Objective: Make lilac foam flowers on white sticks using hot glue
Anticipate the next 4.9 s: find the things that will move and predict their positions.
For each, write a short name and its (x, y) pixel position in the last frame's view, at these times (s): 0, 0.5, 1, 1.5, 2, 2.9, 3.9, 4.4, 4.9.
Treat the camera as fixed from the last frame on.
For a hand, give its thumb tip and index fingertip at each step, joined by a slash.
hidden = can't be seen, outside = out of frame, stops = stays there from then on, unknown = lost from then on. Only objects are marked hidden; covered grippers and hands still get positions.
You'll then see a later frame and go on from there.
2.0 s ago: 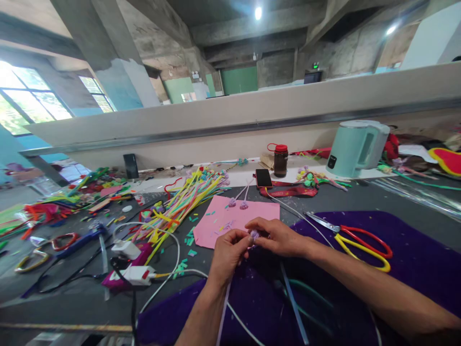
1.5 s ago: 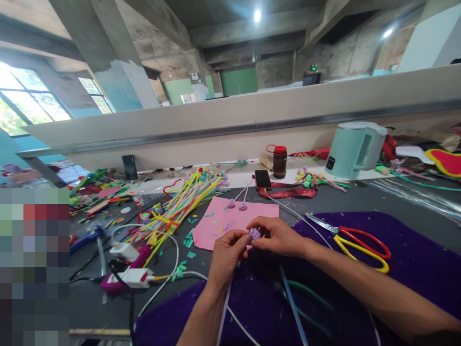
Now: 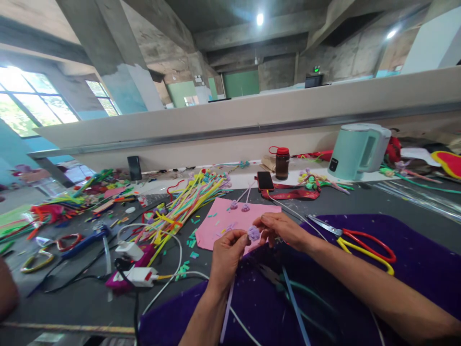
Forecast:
lilac foam flower on a white stick: (254, 235) (243, 232) (257, 230) (255, 235) (255, 236) (256, 237) (254, 234) (261, 228) (258, 235)
left hand: (249, 235)/(250, 239) (244, 235)/(245, 237) (252, 234)/(258, 243) (258, 242)/(259, 248) (257, 242)/(256, 250) (261, 244)/(261, 253) (252, 237)/(255, 247) (252, 233)/(265, 249) (259, 243)/(257, 248)
right hand: (262, 218)/(254, 227) (257, 233)/(250, 226) (258, 234)/(252, 230) (255, 237)/(250, 237) (254, 237)/(252, 241) (255, 236)/(257, 242) (260, 248)/(250, 234) (261, 233)/(254, 229) (258, 227)/(253, 230)

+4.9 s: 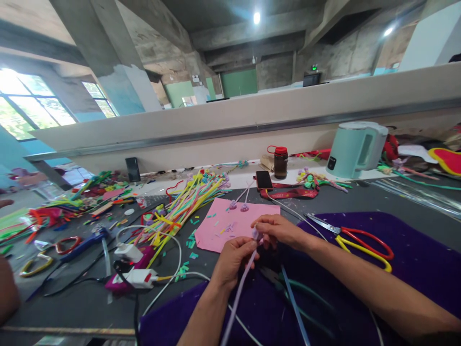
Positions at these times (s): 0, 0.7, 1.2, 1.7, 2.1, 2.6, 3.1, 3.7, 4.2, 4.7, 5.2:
lilac foam flower on a white stick: (256, 235) (241, 250) (189, 289) (214, 321) (235, 331) (234, 327) (219, 342) (196, 335) (221, 342) (232, 314) (225, 323)
left hand: (257, 242)/(256, 248) (248, 262)/(247, 260) (198, 310)/(202, 300) (227, 338)/(226, 322) outside/(242, 332) (238, 345)/(240, 337) outside/(230, 341) outside/(215, 339) outside (232, 340)/(238, 324) (235, 342)/(237, 332)
right hand: (256, 227)/(252, 230) (244, 280)/(248, 285) outside unknown

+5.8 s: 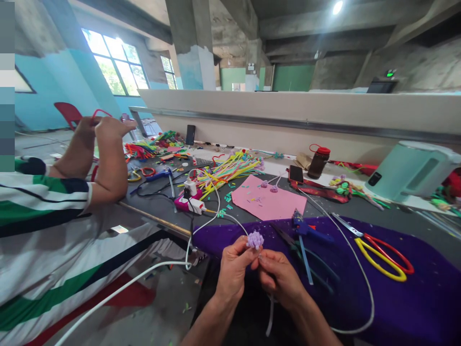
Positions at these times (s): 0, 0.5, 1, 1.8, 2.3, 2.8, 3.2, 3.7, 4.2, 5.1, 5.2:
left hand: (257, 250)/(259, 254) (259, 246)/(260, 240) (259, 242)/(261, 243) (258, 249)/(260, 250) (254, 247)/(255, 257) (258, 246)/(260, 241) (256, 243)/(260, 240) (256, 246)/(259, 238) (254, 248)/(257, 253) (257, 247)/(261, 256) (256, 246)/(259, 258)
right hand: (260, 257)/(253, 268) (261, 250)/(258, 254) (264, 242)/(260, 252) (261, 254)/(258, 262) (258, 252)/(256, 260) (259, 246)/(257, 257) (259, 244)/(256, 254) (255, 246)/(257, 259) (254, 250)/(254, 263) (260, 252)/(258, 261) (259, 252)/(257, 262)

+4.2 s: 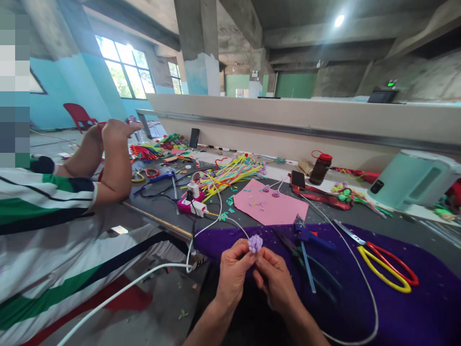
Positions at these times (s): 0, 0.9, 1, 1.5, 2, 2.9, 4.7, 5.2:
lilac foam flower on a white stick: (255, 244) (260, 241) (258, 243) (257, 245) (260, 232) (218, 213) (239, 236) (239, 247)
scissors with red and yellow handles: (370, 254) (370, 254) (370, 254) (370, 254) (370, 254) (370, 254) hidden (265, 284)
left hand: (256, 252)/(259, 257) (259, 251)/(263, 260) (259, 250)/(261, 262) (261, 254)/(263, 250) (259, 246)/(265, 245) (225, 222)/(224, 223) (249, 244)/(249, 246) (248, 259)/(246, 263)
right hand: (256, 254)/(256, 268) (263, 256)/(260, 266) (262, 256)/(259, 267) (259, 260)/(256, 270) (266, 250)/(262, 260) (298, 316)/(299, 339) unknown

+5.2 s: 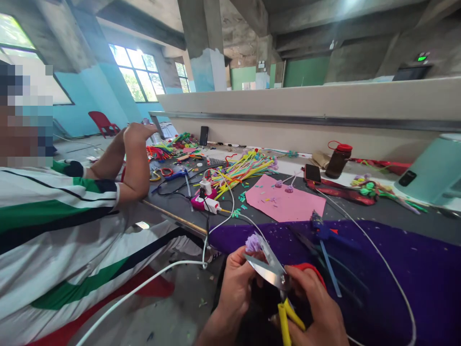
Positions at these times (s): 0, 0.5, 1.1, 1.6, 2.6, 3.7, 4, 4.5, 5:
scissors with red and yellow handles: (283, 284) (282, 281) (280, 279) (281, 280) (280, 282) (293, 279) (284, 281) (280, 279) (281, 278)
left hand: (264, 257)/(262, 261) (269, 260)/(266, 269) (266, 257)/(267, 263) (265, 256)/(267, 260) (265, 258)/(267, 264) (261, 253)/(263, 257) (262, 257)/(261, 260) (265, 261)/(265, 262) (267, 259)/(267, 260)
right hand: (287, 310)/(287, 271) (285, 301)/(286, 262) (285, 300)/(282, 263) (285, 300)/(282, 264) (285, 305)/(281, 266) (289, 299)/(290, 265) (284, 307)/(283, 270) (282, 301)/(283, 266) (284, 301)/(283, 266)

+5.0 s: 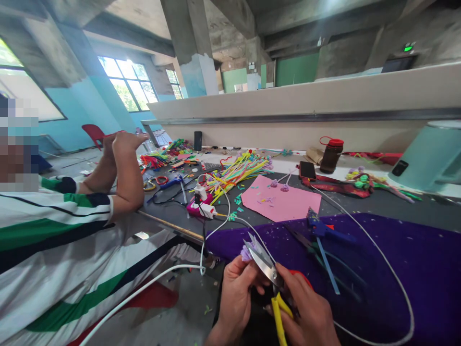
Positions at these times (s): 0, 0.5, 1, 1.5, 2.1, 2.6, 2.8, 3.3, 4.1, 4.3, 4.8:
scissors with red and yellow handles: (277, 280) (277, 280) (279, 281) (275, 281) (275, 279) (284, 282) (280, 287) (277, 289) (278, 285) (278, 285) (287, 281)
left hand: (261, 262)/(262, 263) (259, 262)/(262, 263) (258, 261)/(259, 265) (255, 260)/(257, 263) (255, 260)/(257, 265) (254, 259)/(255, 262) (253, 259)/(255, 266) (252, 262)/(254, 269) (254, 260)/(255, 268) (253, 260)/(255, 267) (249, 258)/(251, 262)
right hand: (281, 304)/(279, 268) (283, 303)/(281, 266) (281, 302)/(281, 267) (282, 305)/(280, 267) (282, 305)/(281, 267) (286, 306)/(283, 271) (286, 310)/(282, 275) (286, 311)/(280, 276) (288, 307)/(281, 273) (288, 306)/(281, 272) (289, 306)/(287, 275)

